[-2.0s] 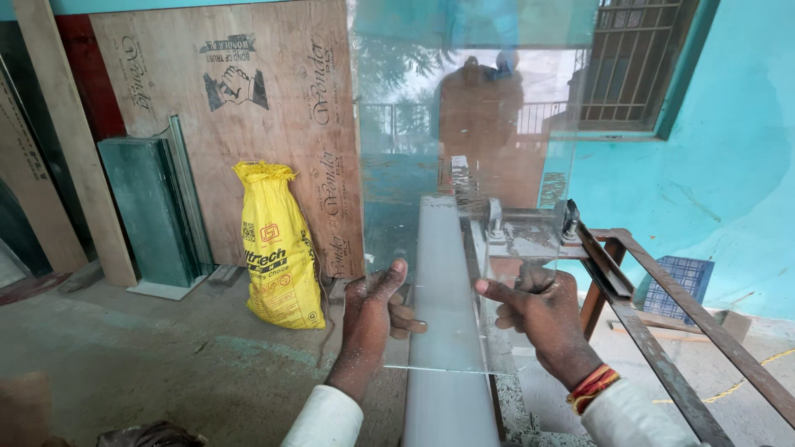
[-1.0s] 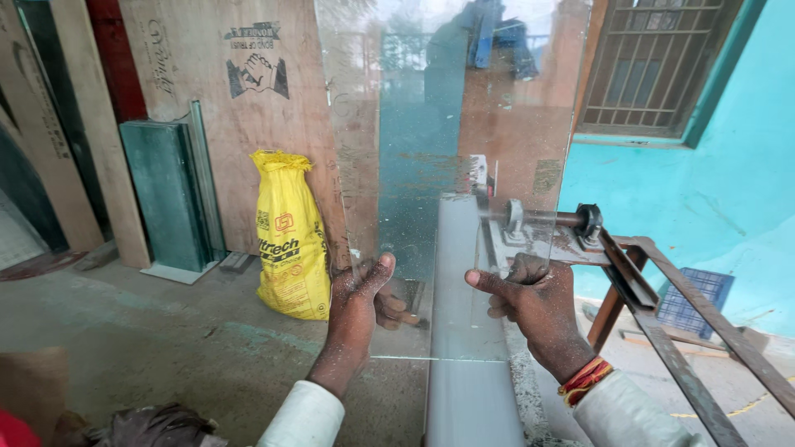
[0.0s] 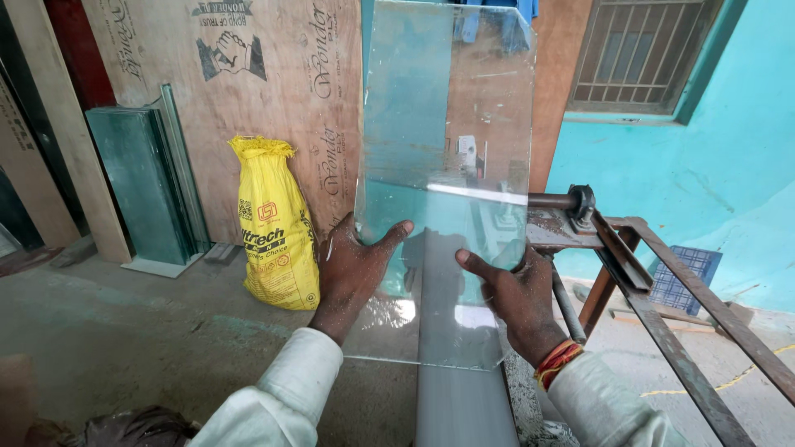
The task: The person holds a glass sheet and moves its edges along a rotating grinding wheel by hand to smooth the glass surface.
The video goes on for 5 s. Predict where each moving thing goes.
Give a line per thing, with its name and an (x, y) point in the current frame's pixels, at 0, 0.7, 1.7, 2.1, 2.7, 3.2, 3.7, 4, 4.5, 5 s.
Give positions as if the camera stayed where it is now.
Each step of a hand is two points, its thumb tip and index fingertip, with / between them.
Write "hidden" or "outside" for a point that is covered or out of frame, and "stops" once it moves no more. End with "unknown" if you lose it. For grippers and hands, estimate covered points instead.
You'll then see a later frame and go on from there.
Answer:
clear glass sheet with cut corners: (441, 189) (450, 198) (493, 214) (508, 206) (513, 196) (507, 185) (491, 169) (469, 161) (436, 162) (440, 162)
left hand: (413, 223)/(387, 208) (420, 237)/(401, 229) (455, 239)/(433, 260) (467, 236)/(448, 254) (470, 232)/(451, 247) (462, 227)/(443, 241) (441, 224)/(430, 224) (422, 218)/(413, 210) (389, 223)/(366, 212) (394, 220)/(379, 212)
right hand: (461, 260)/(477, 253) (476, 265)/(490, 273) (520, 268)/(545, 285) (534, 265)/(563, 283) (535, 262)/(552, 278) (530, 259)/(552, 275) (512, 252)/(527, 259) (492, 250)/(508, 258) (462, 249)/(482, 251) (469, 249)/(482, 254)

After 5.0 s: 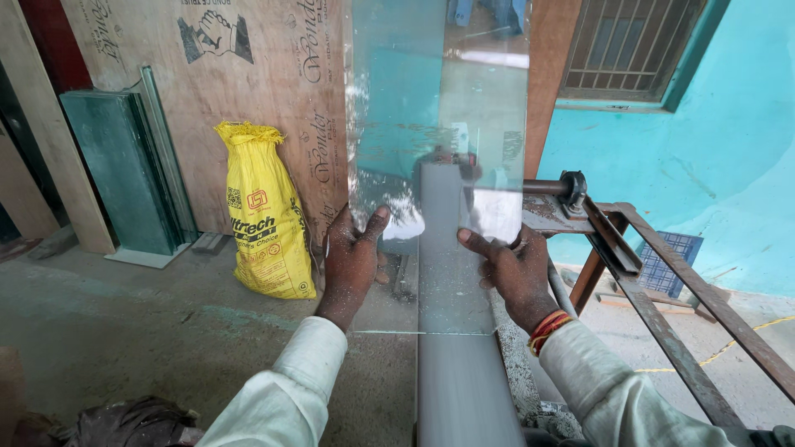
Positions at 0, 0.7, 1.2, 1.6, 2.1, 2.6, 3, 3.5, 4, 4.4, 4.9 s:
clear glass sheet with cut corners: (434, 149) (505, 181) (513, 177) (502, 155) (451, 141) (414, 150) (424, 191) (472, 208) (509, 213) (486, 209) (427, 204)
left hand: (387, 208)/(372, 200) (456, 210)/(443, 229) (463, 211)/(444, 217) (448, 205)/(436, 224) (396, 211)/(385, 194) (362, 215)/(356, 212) (377, 218)/(365, 227) (428, 227)/(420, 246) (461, 229)/(454, 253) (438, 229)/(431, 249) (382, 225)/(373, 241)
right hand: (463, 236)/(476, 242) (528, 244)/(547, 259) (537, 241)/(551, 255) (524, 236)/(546, 255) (482, 232)/(510, 246) (444, 234)/(472, 243) (453, 242)/(467, 253) (501, 250)/(517, 273) (539, 252)/(555, 276) (517, 251)/(532, 271) (457, 249)/(471, 260)

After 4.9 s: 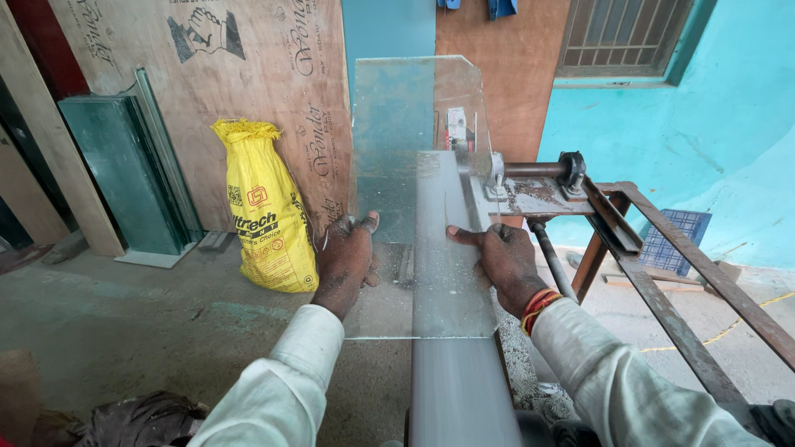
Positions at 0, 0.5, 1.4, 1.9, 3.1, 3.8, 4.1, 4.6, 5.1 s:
clear glass sheet with cut corners: (421, 191) (464, 161) (455, 190) (414, 164) (483, 185) (429, 173) (485, 172) (523, 183) (441, 131)
left hand: (376, 214)/(369, 231) (409, 193)/(400, 198) (409, 212)/(402, 236) (363, 207)/(360, 219) (432, 211)/(428, 232) (377, 206)/(365, 224) (426, 207)/(407, 204) (464, 207)/(461, 231) (380, 202)/(381, 201)
right hand: (452, 235)/(468, 246) (492, 223)/(506, 237) (494, 230)/(503, 248) (450, 225)/(460, 233) (522, 230)/(538, 251) (463, 229)/(480, 246) (516, 229)/(532, 248) (562, 231)/(563, 254) (478, 218)/(506, 238)

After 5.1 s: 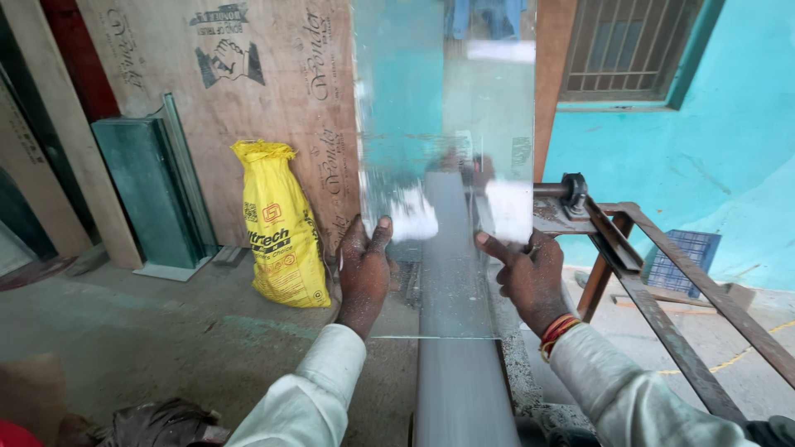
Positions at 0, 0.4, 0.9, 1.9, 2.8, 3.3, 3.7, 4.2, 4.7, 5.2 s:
clear glass sheet with cut corners: (445, 155) (438, 142) (552, 170) (469, 200) (504, 211) (502, 215) (502, 210) (498, 215) stops
left hand: (388, 220)/(389, 219) (374, 223)/(364, 207) (485, 210)/(473, 226) (415, 189)/(390, 199) (439, 202)/(396, 222) (438, 205)/(395, 224) (432, 203)/(387, 226) stops
right hand: (481, 236)/(507, 256) (474, 240)/(507, 261) (580, 251)/(597, 268) (492, 212)/(497, 229) (503, 226)/(516, 253) (501, 230)/(526, 251) (496, 231)/(517, 260) stops

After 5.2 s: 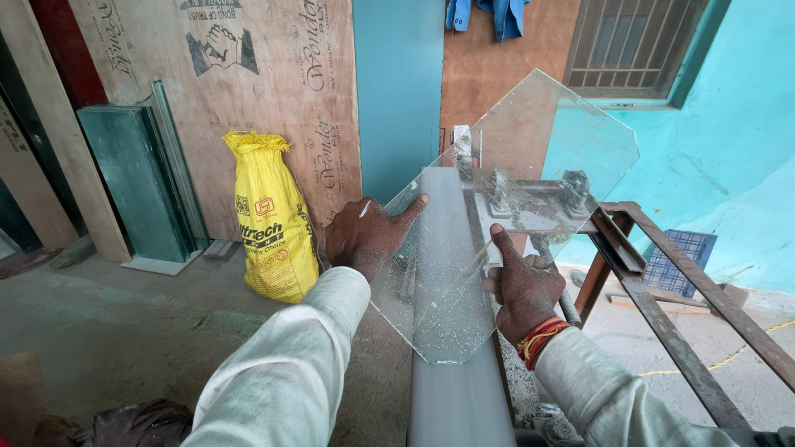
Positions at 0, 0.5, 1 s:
clear glass sheet with cut corners: (496, 215) (452, 207) (454, 193)
left hand: (428, 203)/(382, 225) (391, 210)/(360, 249) (389, 200)/(359, 246)
right hand: (495, 235)/(515, 261) (466, 218)/(488, 242) (464, 207)/(488, 231)

